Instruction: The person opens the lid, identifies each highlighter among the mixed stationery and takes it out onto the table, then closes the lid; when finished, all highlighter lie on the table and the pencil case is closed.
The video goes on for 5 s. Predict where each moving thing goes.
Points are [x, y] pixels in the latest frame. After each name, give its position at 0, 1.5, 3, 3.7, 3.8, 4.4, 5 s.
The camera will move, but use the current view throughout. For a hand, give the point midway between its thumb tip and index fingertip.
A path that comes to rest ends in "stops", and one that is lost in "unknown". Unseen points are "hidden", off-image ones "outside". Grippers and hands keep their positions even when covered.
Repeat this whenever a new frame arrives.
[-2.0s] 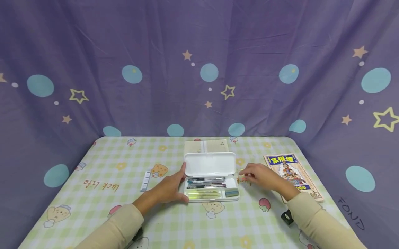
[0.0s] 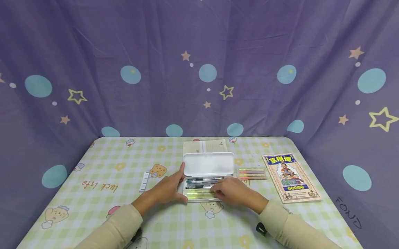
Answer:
yellow highlighter: [201, 194] [202, 194] [248, 181] [251, 181] stops
right hand: [208, 194] [210, 193] [251, 183] [257, 182] [257, 182] [257, 181] [256, 176]

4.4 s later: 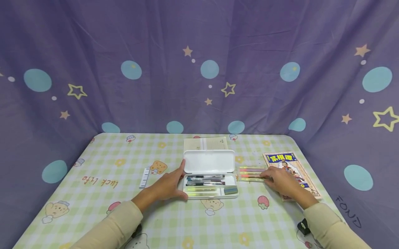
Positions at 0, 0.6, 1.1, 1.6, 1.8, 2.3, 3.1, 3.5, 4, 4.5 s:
right hand: [257, 179] [256, 175] [239, 180] [225, 183] [220, 185] [209, 193] [208, 198] [211, 199] [208, 196] [215, 192]

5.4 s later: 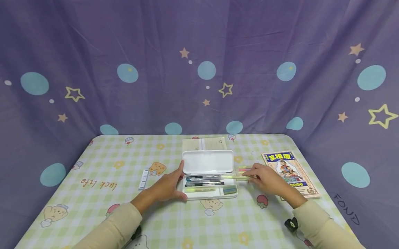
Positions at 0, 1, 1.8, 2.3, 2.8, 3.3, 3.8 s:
yellow highlighter: [238, 177] [251, 181] stops
right hand: [241, 178] [257, 181] [259, 181] [256, 179] [241, 180] [224, 182] [211, 190]

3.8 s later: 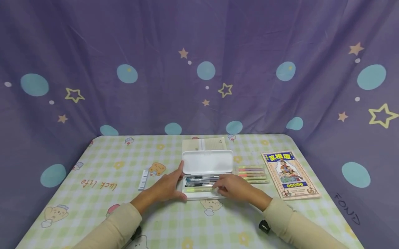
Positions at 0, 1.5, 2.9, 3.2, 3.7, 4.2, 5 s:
yellow highlighter: [200, 190] [201, 191] [201, 192] [205, 191] [216, 183] [232, 172] [250, 166]
right hand: [211, 190] [207, 193] [208, 191] [211, 188] [223, 182] [239, 173] [255, 166]

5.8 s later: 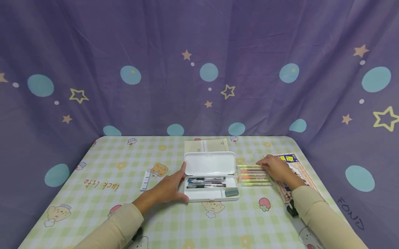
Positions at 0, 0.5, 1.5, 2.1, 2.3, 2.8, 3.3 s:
white pencil case with hinged lid: [211, 176] [211, 176] [211, 176] [211, 176] [211, 176] [211, 178] [212, 184]
right hand: [254, 166] [255, 165] [241, 157] [228, 153] [228, 154] [229, 158] [232, 173]

